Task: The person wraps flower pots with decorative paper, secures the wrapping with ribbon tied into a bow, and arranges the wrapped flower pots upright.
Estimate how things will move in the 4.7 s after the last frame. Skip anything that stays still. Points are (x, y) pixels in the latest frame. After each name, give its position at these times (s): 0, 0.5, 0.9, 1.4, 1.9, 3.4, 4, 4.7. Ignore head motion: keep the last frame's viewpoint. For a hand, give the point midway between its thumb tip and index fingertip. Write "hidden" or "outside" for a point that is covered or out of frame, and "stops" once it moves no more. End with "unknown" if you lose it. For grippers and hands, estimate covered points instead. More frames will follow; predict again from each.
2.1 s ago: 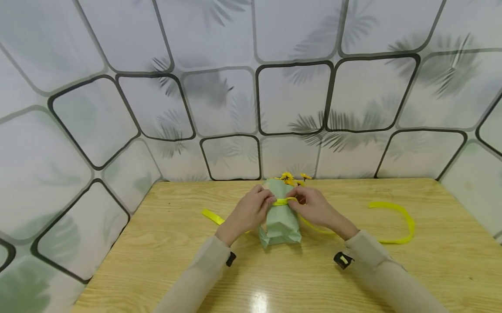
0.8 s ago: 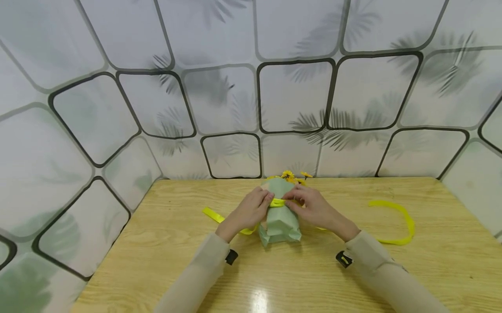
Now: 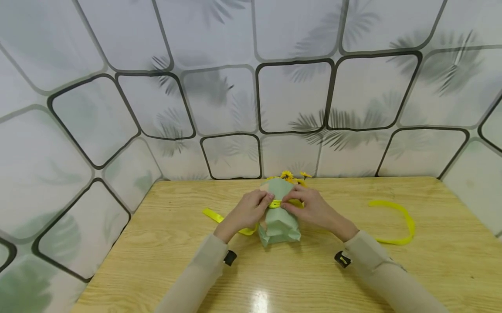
yellow ribbon: (275, 204) (280, 203) (282, 203) (278, 205) (279, 206) (285, 206) (289, 206) (290, 206)
right hand: (282, 206) (290, 201) (295, 198) (289, 206) (290, 205) (300, 210) (308, 209) (307, 208)

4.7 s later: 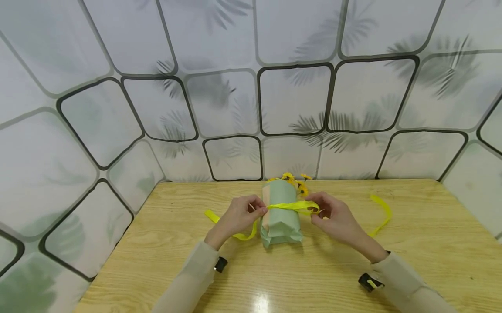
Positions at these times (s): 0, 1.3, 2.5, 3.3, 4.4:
right hand: (308, 208) (319, 207) (341, 195) (346, 196) (351, 216)

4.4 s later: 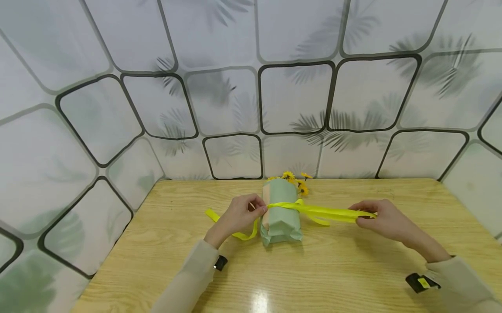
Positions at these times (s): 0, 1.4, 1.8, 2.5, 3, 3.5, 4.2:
right hand: (351, 215) (384, 202) (391, 196) (401, 197) (399, 195) (396, 199) (396, 220)

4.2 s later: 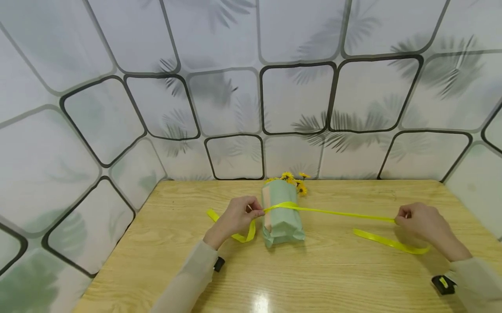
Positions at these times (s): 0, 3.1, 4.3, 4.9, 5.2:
yellow ribbon: (296, 207) (298, 209) (284, 205) (265, 202) (260, 203)
left hand: (262, 214) (252, 202) (256, 207) (261, 202) (262, 200)
right hand: (398, 221) (408, 215) (289, 183) (262, 203) (262, 203)

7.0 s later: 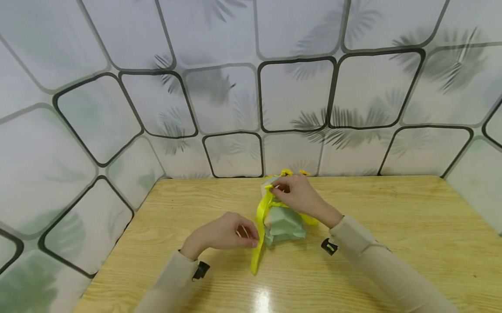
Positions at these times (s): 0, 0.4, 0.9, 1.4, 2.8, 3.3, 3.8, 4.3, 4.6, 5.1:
yellow ribbon: (264, 206) (264, 203) (264, 208) (263, 210) (259, 215) (262, 209) (267, 205) (272, 206) stops
left hand: (257, 239) (261, 198) (250, 220) (263, 193) (263, 195) (263, 196) (260, 198) stops
right hand: (269, 190) (268, 192) (272, 193) (269, 195) (263, 212) (264, 212) (278, 204) (288, 205) (291, 214) (303, 226)

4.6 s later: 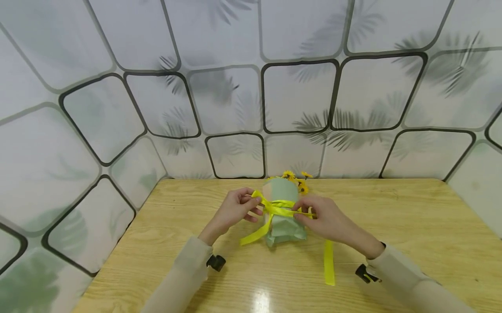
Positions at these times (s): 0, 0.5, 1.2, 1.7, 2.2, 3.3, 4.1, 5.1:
right hand: (293, 215) (305, 227) (317, 229) (325, 230) (332, 223) (344, 236) (363, 230) (283, 212)

